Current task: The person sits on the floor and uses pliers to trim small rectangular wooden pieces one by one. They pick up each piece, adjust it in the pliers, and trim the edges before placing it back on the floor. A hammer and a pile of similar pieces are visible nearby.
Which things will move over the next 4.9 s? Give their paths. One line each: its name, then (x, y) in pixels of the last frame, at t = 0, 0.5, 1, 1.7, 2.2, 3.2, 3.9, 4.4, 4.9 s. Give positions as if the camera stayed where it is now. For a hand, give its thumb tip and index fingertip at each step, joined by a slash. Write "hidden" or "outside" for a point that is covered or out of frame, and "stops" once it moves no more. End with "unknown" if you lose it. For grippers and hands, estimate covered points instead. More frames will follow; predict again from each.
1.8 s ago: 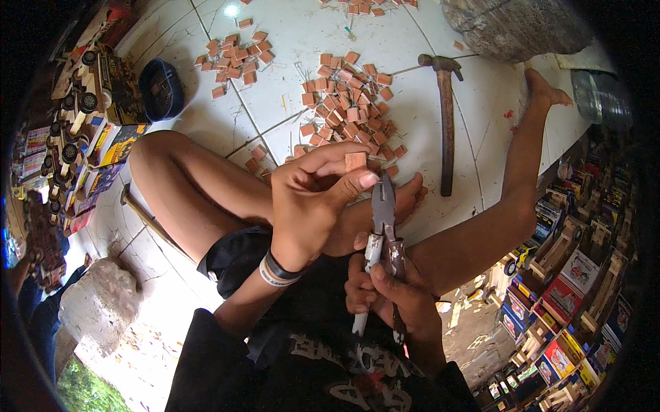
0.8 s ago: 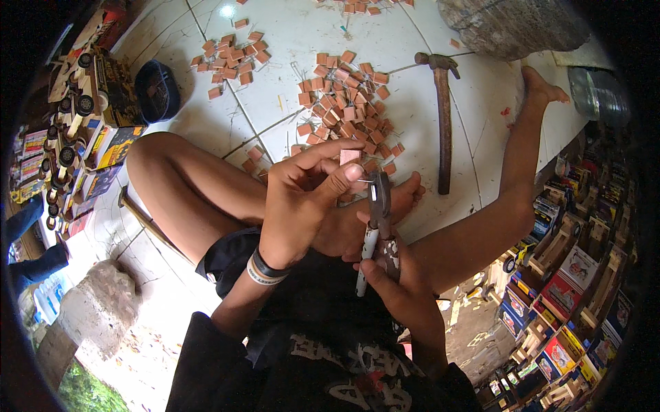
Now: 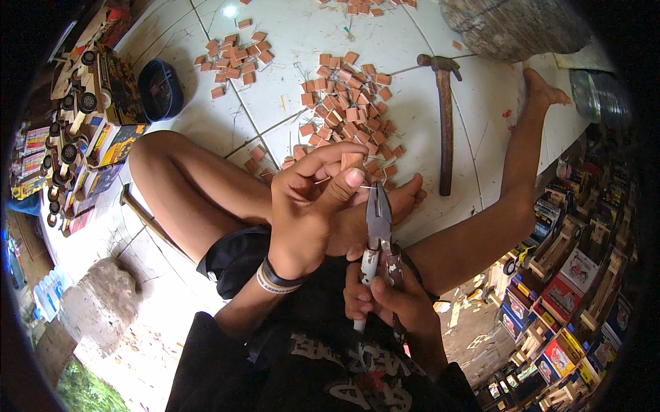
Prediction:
metal pliers with worn white handles: (378, 242) (378, 237) (382, 227) (381, 229) (380, 231) (410, 210) (393, 209) (374, 210) (372, 211)
small wooden piece with wire: (352, 161) (351, 156) (361, 171) (364, 179) (365, 193) hidden (192, 77) stops
small wooden piece with wire: hidden hidden hidden hidden hidden hidden (297, 139) (340, 164) (340, 164)
left hand: (358, 171)/(361, 150) (357, 166)/(360, 145) (366, 187)/(374, 160) (372, 193)/(377, 168) (369, 205)/(374, 189) (276, 127)/(266, 114) (298, 144)/(293, 130) (338, 173)/(343, 156) (344, 172)/(348, 159)
right hand: (376, 280)/(349, 253) (370, 274)/(354, 240) (366, 262)/(358, 222) (363, 264)/(351, 248) (357, 258)/(350, 253) (389, 227)/(394, 214) (378, 234)/(381, 214) (362, 237)/(368, 211) (357, 241)/(361, 217)

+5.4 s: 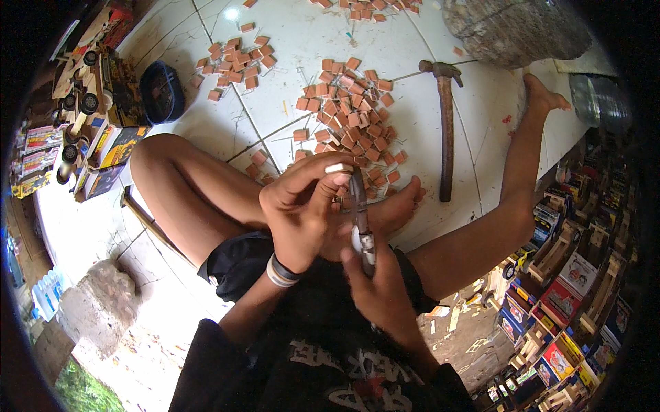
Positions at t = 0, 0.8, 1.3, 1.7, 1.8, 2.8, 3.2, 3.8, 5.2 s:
metal pliers with worn white handles: (362, 220) (374, 215) (372, 219) (381, 220) (380, 220) (378, 224) (371, 224) (375, 226) (377, 228)
small wooden piece with wire: (338, 168) (330, 157) (340, 157) (344, 159) (342, 158) (338, 166) (326, 170) (334, 171) (336, 173)
left hand: (341, 173)/(344, 162) (336, 163)/(343, 169) (345, 164)/(346, 173) (353, 167)/(352, 175) (352, 164)/(352, 173) (347, 175)/(346, 169) (335, 179)/(335, 171) (342, 178)/(344, 171) (362, 183)/(344, 149)
right hand: (345, 252)/(347, 230) (362, 238)/(375, 203) (354, 242)/(367, 212) (364, 239)/(380, 207) (364, 239)/(379, 205) (361, 246)/(374, 214) (356, 244)/(370, 217) (360, 250)/(372, 218) (362, 246)/(374, 220)

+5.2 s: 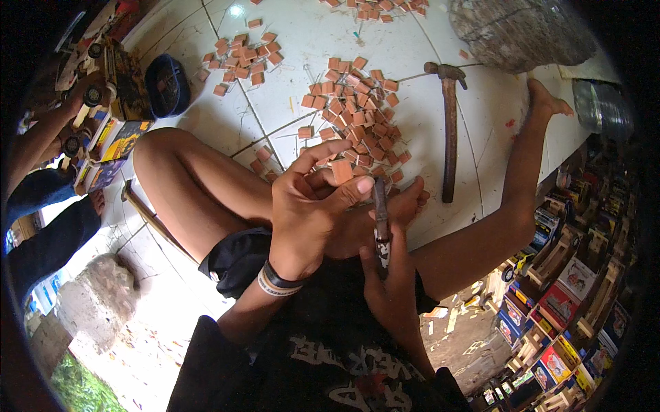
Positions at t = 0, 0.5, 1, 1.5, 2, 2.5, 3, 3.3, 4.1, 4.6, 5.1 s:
metal pliers with worn white handles: (381, 227) (376, 229) (371, 229) (370, 254) (378, 238) (372, 221) (370, 218) (375, 226) (383, 207) (377, 202) (370, 202)
small wooden piece with wire: (341, 171) (338, 174) (328, 175) (339, 189) (334, 162) (340, 174) (332, 170) (341, 173) (324, 149) (247, 80) (247, 80)
left hand: (368, 182)/(350, 148) (363, 186)/(346, 161) (355, 185)/(336, 162) (363, 207)/(370, 185) (334, 176)/(341, 161) (345, 189)/(349, 175) (340, 186)/(340, 169) (347, 191)/(344, 172) (322, 164)/(317, 137) (295, 107)/(287, 94) (314, 129)/(313, 118)
right hand: (365, 244)/(378, 219) (361, 248)/(370, 226) (355, 248)/(370, 221) (351, 292)/(345, 256) (365, 273)/(366, 233) (355, 266)/(352, 220) (347, 255)/(342, 235) (345, 247)/(345, 244) (367, 228)/(372, 220) (361, 224)/(364, 207) (358, 228)/(363, 198)

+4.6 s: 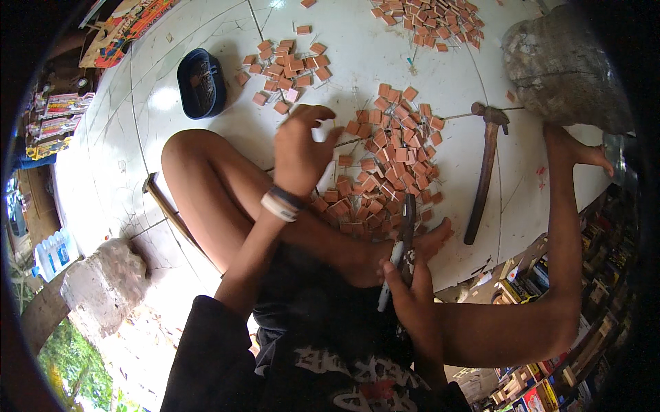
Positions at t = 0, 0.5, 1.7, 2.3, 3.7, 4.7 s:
metal pliers with worn white handles: (404, 240) (399, 240) (392, 248) (390, 249) (408, 247) (399, 259)
small wooden piece with wire: hidden (365, 153) (377, 200) (372, 202) (374, 190) (377, 194)
left hand: (338, 130)/(332, 115) (357, 162)/(357, 150) (379, 207)/(383, 191) (373, 208)/(371, 192) (371, 193)/(374, 197) (401, 210)/(401, 193)
right hand: (387, 260)/(391, 240) (384, 264)/(392, 234) (373, 276)/(385, 247) (368, 279)/(382, 244) (392, 266)/(413, 231) (376, 288)/(381, 256)

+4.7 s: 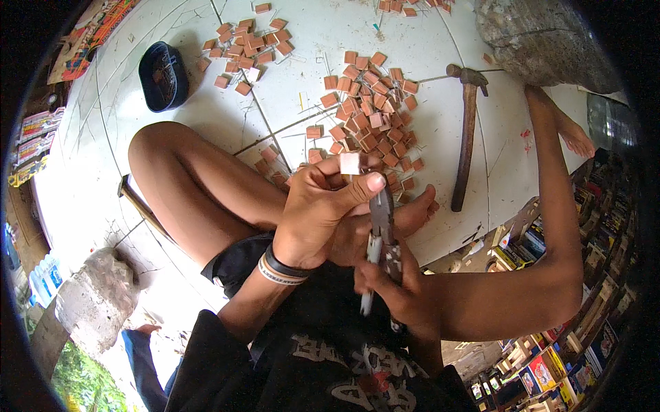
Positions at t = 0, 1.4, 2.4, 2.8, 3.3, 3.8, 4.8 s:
metal pliers with worn white handles: (383, 232) (395, 225) (393, 230) (409, 228) (393, 237) (391, 241) (378, 231)
small wooden piece with wire: (350, 163) (374, 176) (376, 197) (386, 210) (366, 167) (365, 169) (325, 141)
left hand: (377, 177)/(377, 160) (368, 188)/(373, 175) (372, 202)/(377, 183) (377, 212)/(380, 191) (355, 178)/(367, 165) (361, 182)/(368, 167) (314, 134)/(321, 126)
right hand: (361, 265)/(363, 231) (376, 263)/(374, 223) (365, 256)/(367, 241) (377, 244)/(383, 230) (370, 270)/(367, 231) (370, 273)/(364, 240) (365, 263)/(365, 228)

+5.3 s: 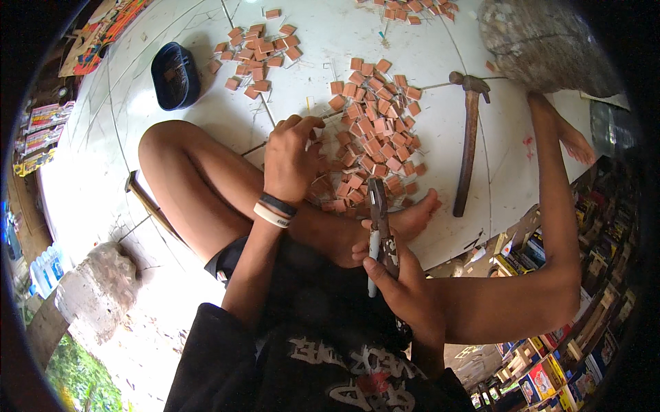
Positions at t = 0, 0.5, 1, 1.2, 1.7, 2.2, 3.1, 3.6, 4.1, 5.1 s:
metal pliers with worn white handles: (379, 227) (380, 224) (386, 222) (382, 227) (380, 223) (396, 226) (384, 243) (386, 242) (387, 257) (383, 241)
small wooden piece with wire: (316, 139) (357, 159) (365, 175) (364, 176) (364, 171) (351, 162) (343, 180) (340, 182) (356, 184) (357, 178)
left hand: (313, 141)/(316, 122) (353, 167)/(349, 155) (357, 180)/(353, 171) (361, 180)/(361, 168) (358, 176)/(359, 162) (352, 171)/(356, 160) (384, 192)/(382, 167) (375, 192)/(382, 165) (381, 198)/(381, 171) (357, 189)/(366, 172)
right hand: (366, 259)/(367, 226) (364, 253)/(368, 223) (367, 252)/(374, 223) (362, 262)/(364, 237) (372, 243)/(392, 209) (380, 248)/(392, 214) (369, 265)/(374, 237) (370, 269)/(371, 247) (384, 303)/(355, 271) (368, 277)/(363, 236)

